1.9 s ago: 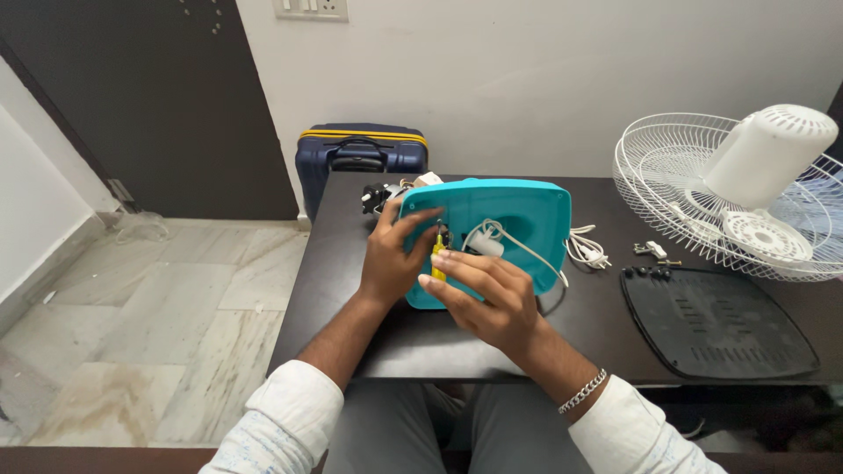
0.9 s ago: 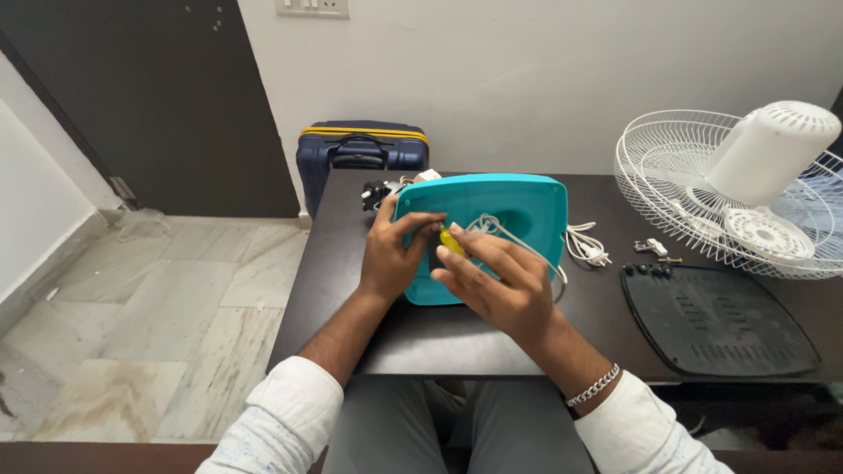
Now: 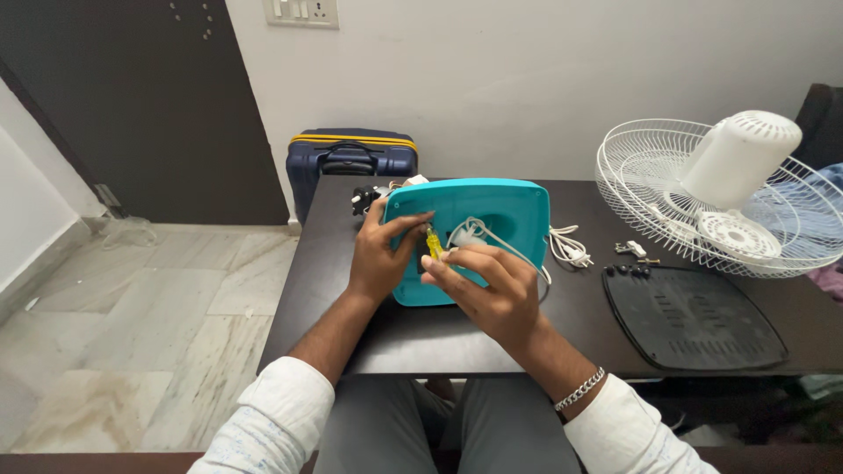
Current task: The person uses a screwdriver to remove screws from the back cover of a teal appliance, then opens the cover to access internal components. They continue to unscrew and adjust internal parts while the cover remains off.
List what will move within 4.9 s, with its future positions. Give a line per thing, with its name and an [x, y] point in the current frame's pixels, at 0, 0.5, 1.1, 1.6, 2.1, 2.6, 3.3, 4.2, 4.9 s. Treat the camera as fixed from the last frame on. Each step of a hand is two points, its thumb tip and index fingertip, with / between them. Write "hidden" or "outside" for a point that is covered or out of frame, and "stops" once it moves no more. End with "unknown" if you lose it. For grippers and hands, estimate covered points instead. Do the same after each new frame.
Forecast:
right hand: [425, 279]/[423, 261] [426, 278]/[419, 257] [428, 279]/[438, 261] [428, 277]/[438, 261] [424, 273]/[434, 250] [434, 269]/[445, 239] [435, 267]/[431, 250] [429, 272]/[413, 255] [453, 255]/[443, 233]

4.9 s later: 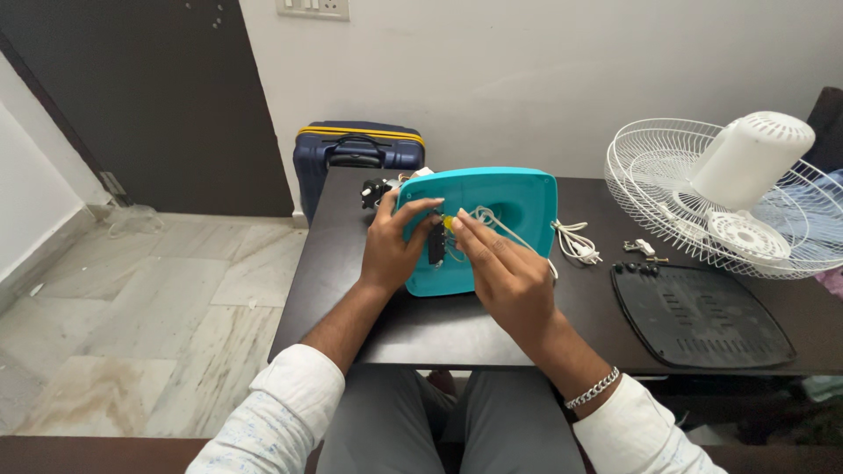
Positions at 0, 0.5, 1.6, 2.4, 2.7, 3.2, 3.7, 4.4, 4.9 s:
right hand: [465, 243]/[456, 220] [446, 257]/[440, 237] [440, 258]/[434, 240] [449, 256]/[443, 235] [444, 254]/[446, 240] [437, 265]/[443, 257] [440, 263]/[448, 244] [439, 258]/[436, 240] [440, 260]/[436, 242]

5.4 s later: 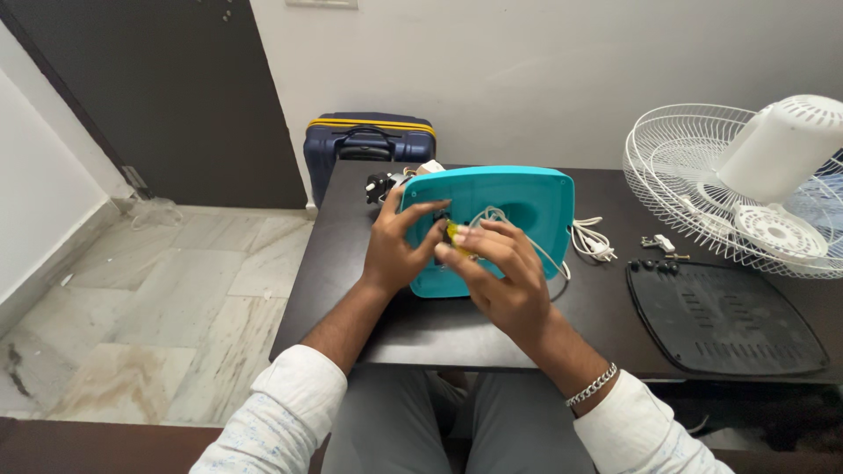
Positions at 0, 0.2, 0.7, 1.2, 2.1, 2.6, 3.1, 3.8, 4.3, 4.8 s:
yellow-handled screwdriver: [456, 236] [456, 233] [450, 228] [452, 239] [450, 235] [516, 265] [488, 242] [487, 252] [508, 248] [602, 291]
left hand: [444, 225]/[445, 202] [444, 224]/[444, 201] [443, 224]/[443, 202] [444, 224]/[442, 200] [443, 224]/[441, 199] [443, 221]/[441, 203] [444, 216]/[439, 200] [440, 218]/[436, 206] [466, 248]/[475, 237] [558, 289]/[565, 276]
right hand: [450, 257]/[445, 247] [462, 253]/[449, 239] [451, 252]/[450, 238] [442, 261]/[438, 251] [453, 256]/[449, 239] [498, 239]/[493, 229] [471, 238]/[473, 228] [474, 253]/[472, 240] [477, 247]/[480, 232] [564, 289]/[563, 276]

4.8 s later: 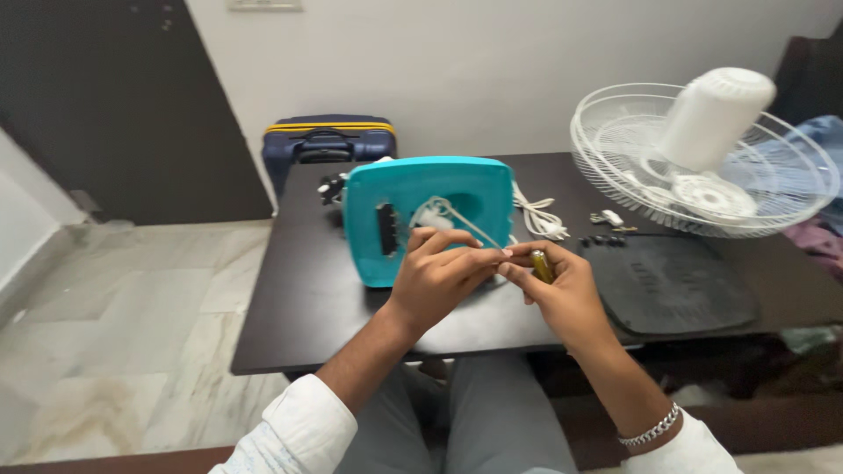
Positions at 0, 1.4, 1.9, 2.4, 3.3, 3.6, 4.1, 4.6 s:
yellow-handled screwdriver: [541, 266] [604, 283] [512, 271] [494, 267] [429, 297] [424, 305] [416, 307] [411, 309]
left hand: [497, 268]/[501, 255] [495, 388]/[451, 342] outside outside [384, 255]/[384, 211] [387, 265]/[385, 211] [392, 275]/[390, 258] [392, 276]/[389, 265]
right hand: [507, 267]/[506, 256] [572, 280]/[575, 271] [483, 275]/[490, 260] [467, 267]/[468, 248] [414, 301]/[423, 288] [408, 299]/[420, 295] [407, 306]/[404, 295] [401, 309]/[397, 292]

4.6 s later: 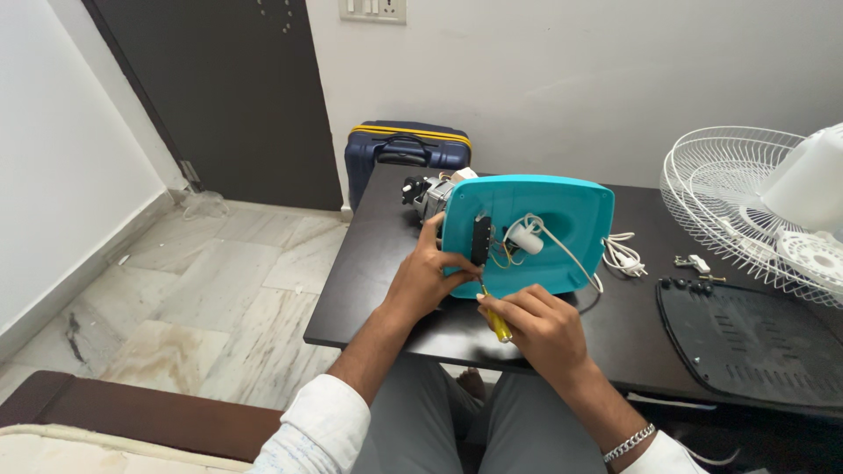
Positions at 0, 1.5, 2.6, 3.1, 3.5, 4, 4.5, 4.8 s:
yellow-handled screwdriver: [494, 316] [482, 311] [482, 312] [483, 307] [485, 308] [486, 303] [484, 297] [497, 294]
right hand: [483, 314]/[483, 297] [482, 323]/[466, 318] [481, 329]/[465, 324] [471, 329]/[473, 313] [485, 326]/[474, 322] [484, 319]/[480, 312] [487, 322]/[476, 312] [485, 320]/[490, 301]

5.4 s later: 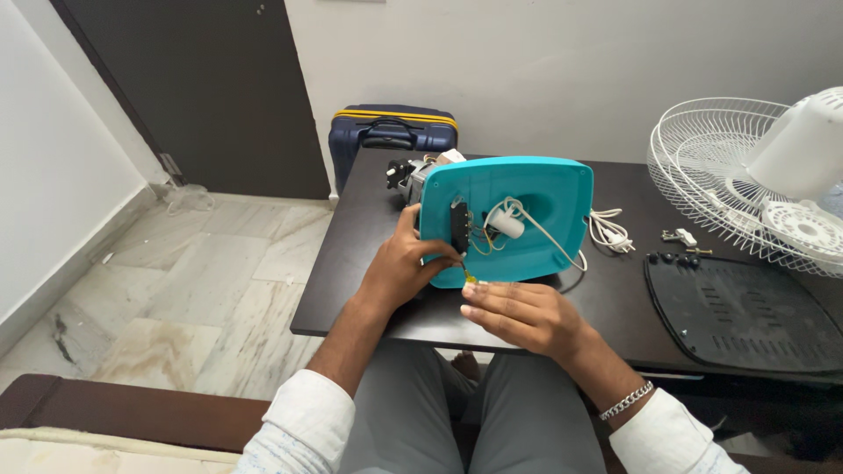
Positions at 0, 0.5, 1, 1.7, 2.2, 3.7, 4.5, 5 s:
left hand: [455, 267]/[454, 257] [462, 266]/[433, 204] [462, 269]/[438, 206] [461, 269]/[440, 208] [458, 270]/[460, 257] [463, 271]/[449, 248] stops

